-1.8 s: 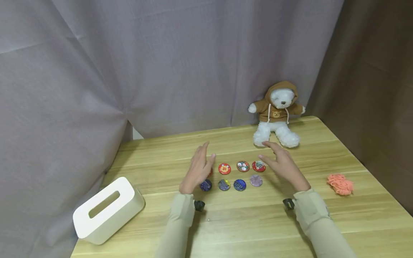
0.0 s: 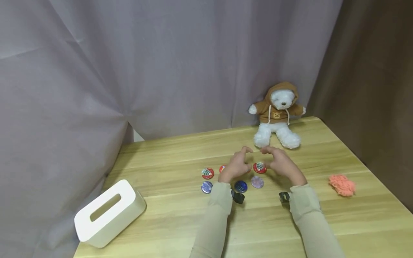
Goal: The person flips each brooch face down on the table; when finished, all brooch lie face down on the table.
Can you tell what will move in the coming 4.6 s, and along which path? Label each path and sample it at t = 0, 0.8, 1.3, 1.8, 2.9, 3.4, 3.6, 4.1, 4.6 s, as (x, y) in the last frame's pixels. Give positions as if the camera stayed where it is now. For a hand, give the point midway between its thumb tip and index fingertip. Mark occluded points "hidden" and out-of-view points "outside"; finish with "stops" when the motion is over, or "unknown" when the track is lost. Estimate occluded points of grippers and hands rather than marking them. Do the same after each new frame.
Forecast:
left hand: (258, 158) (264, 165) (264, 168) (262, 169) (263, 165) (263, 165) (263, 163) (264, 165) (263, 168)
right hand: (268, 157) (268, 164) (269, 167) stops

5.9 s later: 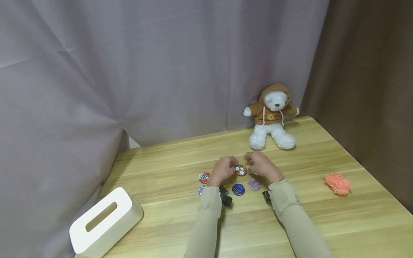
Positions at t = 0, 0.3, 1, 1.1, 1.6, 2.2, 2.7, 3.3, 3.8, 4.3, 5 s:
right hand: (254, 165) (250, 169) (249, 172) (250, 173) (250, 171) (251, 167) (252, 167) (251, 167) (250, 170) (249, 171) (249, 166)

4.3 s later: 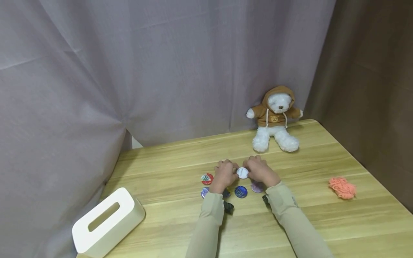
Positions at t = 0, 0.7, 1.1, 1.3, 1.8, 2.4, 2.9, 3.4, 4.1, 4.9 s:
left hand: (245, 172) (241, 168) (235, 167) (231, 168) (225, 174) (226, 176) (225, 175) (226, 172) (226, 170) (227, 173)
right hand: (252, 173) (252, 168) (244, 168) (241, 170) (234, 174) (235, 175) (234, 175) (234, 171) (234, 168) (234, 173)

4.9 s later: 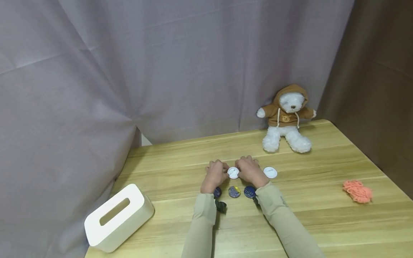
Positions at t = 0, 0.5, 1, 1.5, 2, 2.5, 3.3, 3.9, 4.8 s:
left hand: (236, 173) (236, 172) (230, 168) (217, 174) (216, 178) (218, 178) (218, 173) stops
right hand: (244, 173) (246, 172) (235, 168) (228, 175) (227, 178) (226, 176) (226, 171) stops

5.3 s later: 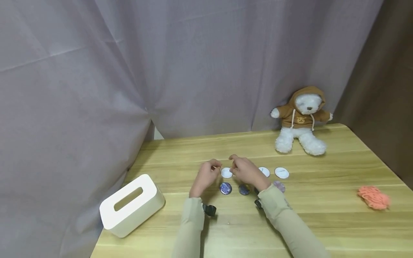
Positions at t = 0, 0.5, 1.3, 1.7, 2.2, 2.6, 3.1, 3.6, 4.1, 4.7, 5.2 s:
left hand: (227, 166) (223, 174) (229, 190) (229, 191) (228, 188) (228, 184) (229, 185) (230, 186) (238, 183) (247, 190) (248, 190)
right hand: (236, 164) (236, 173) (238, 189) (239, 189) (237, 187) (236, 183) (239, 186) (239, 187) (247, 182) (257, 190) (258, 190)

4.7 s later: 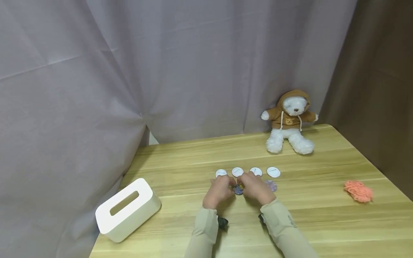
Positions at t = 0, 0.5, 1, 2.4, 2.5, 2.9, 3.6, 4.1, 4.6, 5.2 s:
left hand: (241, 189) (241, 189) (241, 184) (241, 187) (241, 188) (243, 184) (257, 187) (257, 192) (256, 188) (258, 184)
right hand: (250, 189) (251, 189) (251, 185) (250, 187) (250, 188) (250, 182) (262, 183) (266, 190) (264, 186) (267, 184)

